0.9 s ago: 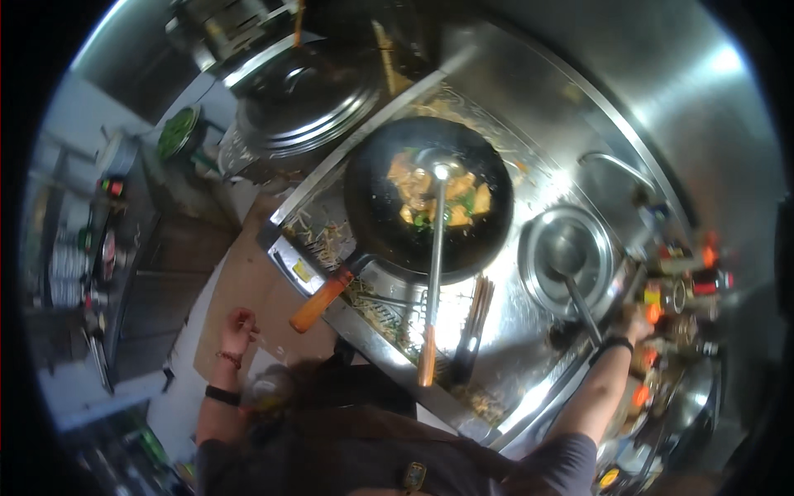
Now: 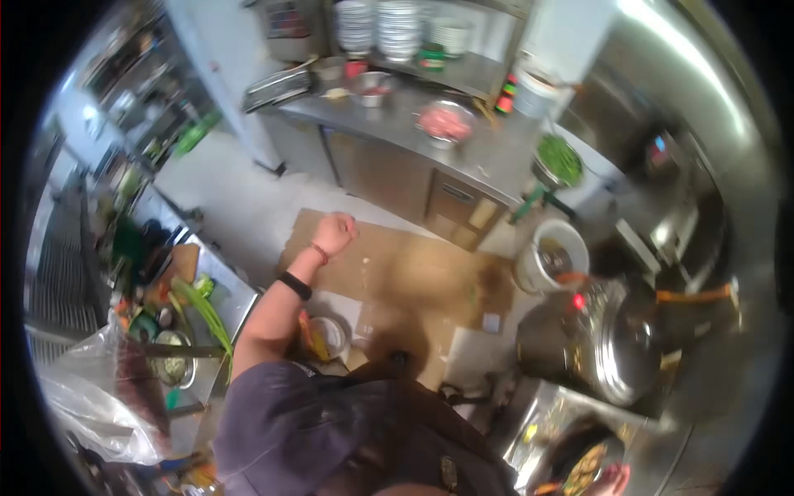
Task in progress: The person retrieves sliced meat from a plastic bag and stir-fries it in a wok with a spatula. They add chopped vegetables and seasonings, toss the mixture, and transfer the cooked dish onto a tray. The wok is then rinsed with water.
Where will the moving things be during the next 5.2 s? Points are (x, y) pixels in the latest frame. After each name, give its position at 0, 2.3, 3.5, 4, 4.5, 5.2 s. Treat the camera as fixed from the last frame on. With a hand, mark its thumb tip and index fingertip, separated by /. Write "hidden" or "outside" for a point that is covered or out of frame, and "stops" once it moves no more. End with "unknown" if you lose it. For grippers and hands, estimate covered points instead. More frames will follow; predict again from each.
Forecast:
black wok with wooden handle: (586, 466) (586, 466) (586, 466) (586, 466) (581, 476) (579, 417)
long steel ladle with wooden grip: outside outside outside outside outside (558, 471)
shallow steel bowl of pink sliced meat: (445, 123) (461, 140) (513, 137) stops
right hand: (623, 472)/(620, 468) (460, 157)/(459, 159) (335, 367)/(336, 368) (454, 478)/(449, 476) outside outside

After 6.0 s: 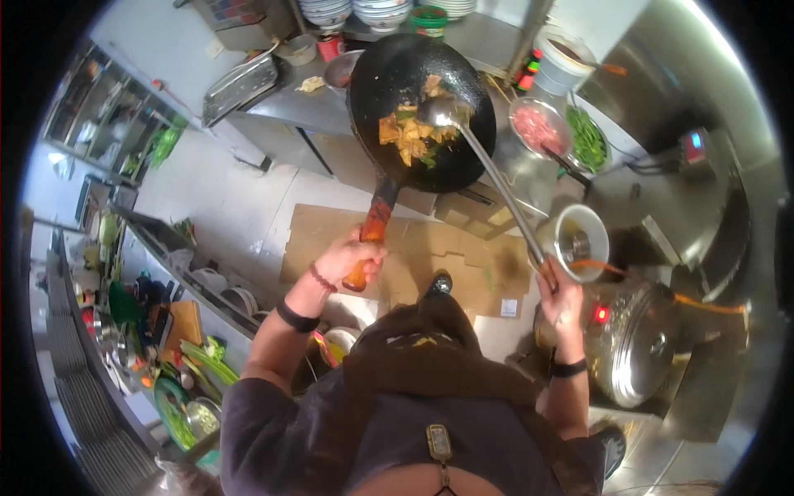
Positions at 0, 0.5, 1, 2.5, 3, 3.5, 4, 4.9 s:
black wok with wooden handle: (421, 114) (391, 92) (412, 82) (424, 70) (410, 72) (412, 65) (410, 64) (389, 96)
long steel ladle with wooden grip: (499, 186) (482, 151) (477, 176) (489, 166) (470, 161) (485, 162) (492, 163) (511, 242)
left hand: (383, 252)/(381, 244) (367, 183)/(364, 178) (352, 158)/(356, 150) (358, 154)/(358, 142) (343, 146)/(343, 136) (345, 142)/(345, 131) (339, 140)/(338, 129) (314, 239)/(321, 220)
right hand: (539, 276)/(549, 253) (515, 193)/(520, 174) (470, 221)/(477, 214) (486, 203)/(497, 186) (476, 198)/(486, 178) (488, 199)/(497, 178) (492, 208)/(502, 185) (511, 311)/(504, 300)

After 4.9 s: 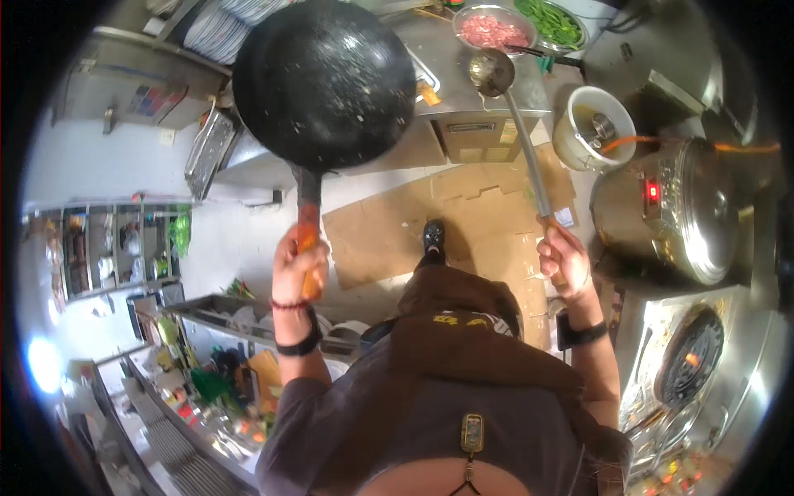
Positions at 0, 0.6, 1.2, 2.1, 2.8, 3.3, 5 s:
black wok with wooden handle: (324, 84) (376, 220) (401, 209) (699, 381) (702, 379) (702, 377) (704, 370)
long steel ladle with wooden grip: (526, 155) (494, 162) (509, 161) (655, 358) (675, 380) stops
steel water scoop: hidden hidden hidden (679, 422) (679, 422) (679, 420) (695, 408)
left hand: (319, 252)/(318, 231) (374, 320)/(373, 306) (382, 301)/(382, 293) (652, 381)/(654, 380) (655, 379)/(659, 369) (655, 376)/(661, 362) (625, 368)/(633, 360)
right hand: (550, 230)/(539, 220) (474, 208)/(466, 209) (499, 233)/(478, 226) (641, 429)/(635, 416) (644, 459)/(650, 464) (656, 444)/(655, 445) (642, 454)/(653, 454)

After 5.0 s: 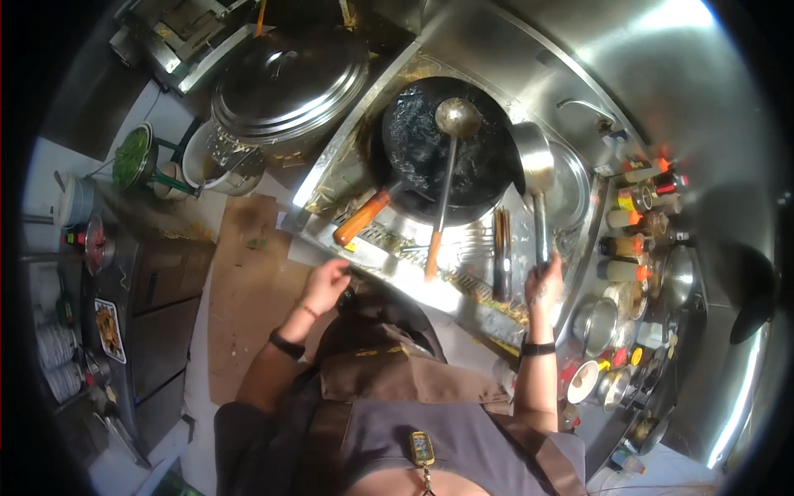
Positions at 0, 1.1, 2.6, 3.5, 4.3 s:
long steel ladle with wooden grip: (445, 188) (415, 205) (325, 204) (340, 200) (340, 200)
steel water scoop: (532, 157) (556, 177) stops
bamboo wok brush: (501, 253) (521, 197) (468, 136) (482, 133) (458, 159)
left hand: (347, 279)/(346, 264) (387, 263)/(398, 258) (313, 295)/(313, 266) (384, 241)/(385, 231) (383, 238)/(383, 239)
right hand: (536, 273)/(551, 255) (529, 246)/(545, 226) (471, 154)/(480, 141) (488, 155)/(496, 148) (464, 177)/(471, 165)

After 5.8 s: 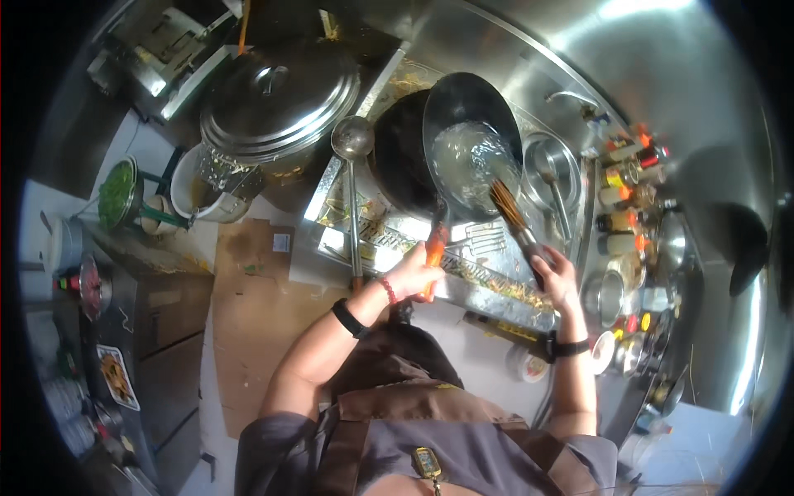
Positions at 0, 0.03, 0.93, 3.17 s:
black wok with wooden handle: (471, 146) (475, 147) (527, 162) hidden
bamboo wok brush: (515, 221) (510, 218) (519, 256) hidden
left hand: (442, 272)/(439, 263) (443, 273)/(441, 263) (449, 280)/(445, 259) (156, 387)/(156, 385)
right hand: (534, 259)/(543, 246) (528, 257)/(534, 246) (513, 280)/(524, 271) (205, 237)/(202, 221)

